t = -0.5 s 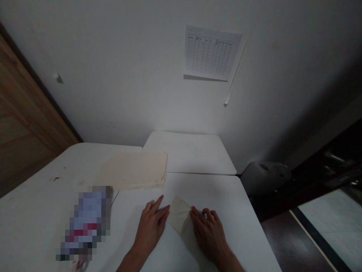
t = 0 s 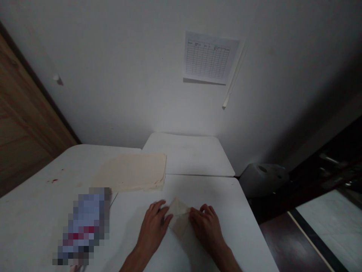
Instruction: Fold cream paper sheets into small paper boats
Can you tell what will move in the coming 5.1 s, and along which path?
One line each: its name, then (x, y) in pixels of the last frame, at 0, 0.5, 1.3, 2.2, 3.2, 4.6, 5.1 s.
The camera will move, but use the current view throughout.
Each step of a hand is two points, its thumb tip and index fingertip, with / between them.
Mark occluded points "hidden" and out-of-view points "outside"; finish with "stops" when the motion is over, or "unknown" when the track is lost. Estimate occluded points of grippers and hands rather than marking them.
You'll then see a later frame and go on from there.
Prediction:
small folded cream paper: (180, 216) (180, 217) (182, 206) (181, 209) stops
left hand: (169, 213)/(171, 210) (170, 213)/(173, 212) (172, 205)/(176, 202) (175, 216)/(179, 216) (180, 221)/(182, 217) (171, 207)/(176, 202) (170, 209)/(175, 199)
right hand: (192, 218)/(190, 219) (192, 212)/(188, 205) (192, 202)/(191, 199) (188, 212)/(183, 211) (191, 216)/(186, 212) (194, 205)/(191, 201) (193, 207)/(191, 199)

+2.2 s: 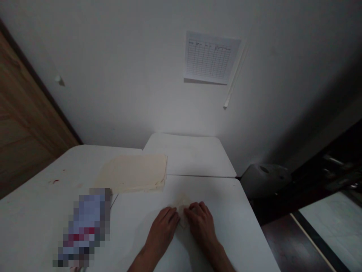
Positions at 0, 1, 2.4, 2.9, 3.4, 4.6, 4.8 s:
left hand: (176, 218)/(180, 217) (181, 222)/(183, 218) (172, 208)/(177, 203) (171, 210)/(175, 200) (172, 209)/(175, 203) (173, 222)/(186, 211) (185, 232)/(190, 214)
right hand: (189, 214)/(184, 212) (191, 217)/(187, 214) (195, 206)/(191, 202) (194, 208)/(192, 200) (194, 206)/(193, 203) (198, 209)/(194, 209) (198, 209)/(194, 209)

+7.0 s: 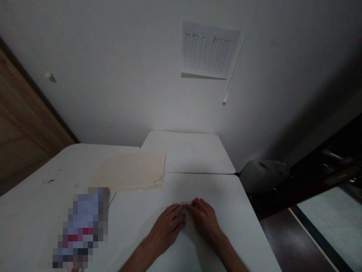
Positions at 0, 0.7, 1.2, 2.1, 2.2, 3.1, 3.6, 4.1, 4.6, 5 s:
left hand: (183, 222)/(187, 217) (182, 223)/(186, 218) (183, 224)/(186, 217) (179, 220)/(185, 218) (179, 220)/(185, 218) (183, 224)/(187, 221) (181, 222)/(184, 222) (180, 220)/(184, 220) (178, 221)/(183, 218) (175, 222)/(177, 211)
right hand: (193, 212)/(184, 205) (201, 213)/(193, 204) (200, 210)/(198, 203) (190, 211)/(185, 210) (190, 211)/(184, 209) (191, 212)/(185, 207) (189, 214)/(182, 207) (186, 221)/(181, 208) (183, 223)/(180, 207) (185, 225)/(181, 207)

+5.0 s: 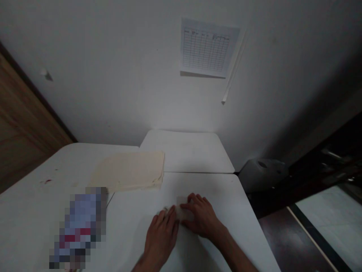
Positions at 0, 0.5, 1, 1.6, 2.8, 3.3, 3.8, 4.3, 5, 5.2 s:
small folded cream paper: (183, 211) (180, 212) (181, 212) (184, 211) (182, 212) (181, 203) stops
left hand: (174, 222)/(177, 210) (168, 225)/(170, 213) (175, 228)/(179, 213) (176, 215)/(179, 210) (174, 213)/(178, 209) (176, 201)/(175, 201) (174, 194)/(171, 189) (178, 197)/(179, 186) (177, 197)/(179, 191) (175, 198)/(179, 192)
right hand: (184, 225)/(180, 207) (184, 225)/(181, 207) (185, 223)/(183, 207) (195, 211)/(193, 202) (186, 215)/(187, 206) (185, 204)/(186, 207) (184, 207)/(182, 208) (182, 201)/(181, 195) stops

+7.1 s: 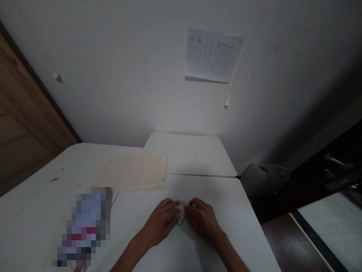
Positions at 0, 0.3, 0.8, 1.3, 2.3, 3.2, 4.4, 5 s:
left hand: (177, 217)/(182, 214) (178, 216)/(182, 215) (177, 218)/(181, 214) (178, 217)/(182, 214) (171, 226)/(176, 215) (179, 220)/(181, 216) (177, 213)/(180, 198) (182, 206)/(182, 210)
right hand: (188, 213)/(185, 212) (187, 212)/(184, 209) (186, 214)/(179, 200) (191, 215)/(188, 211) (183, 207)/(178, 199) (183, 208)/(179, 201) (184, 204)/(182, 198) (192, 204)/(190, 207)

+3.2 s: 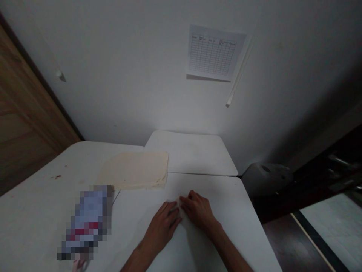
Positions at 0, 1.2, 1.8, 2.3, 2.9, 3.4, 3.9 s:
small folded cream paper: (179, 208) (178, 205) (186, 206) (187, 202) (187, 200) stops
left hand: (179, 217)/(182, 214) (177, 211)/(181, 196) (183, 204)/(183, 208) (184, 202)/(182, 202) (179, 200)/(182, 193) (178, 201)/(182, 194) (181, 201)/(183, 195)
right hand: (184, 206)/(180, 199) (184, 202)/(182, 196) (192, 203)/(191, 205) (199, 201)/(195, 200) (199, 197)/(198, 197) (195, 198)/(193, 195) (192, 197)/(190, 197)

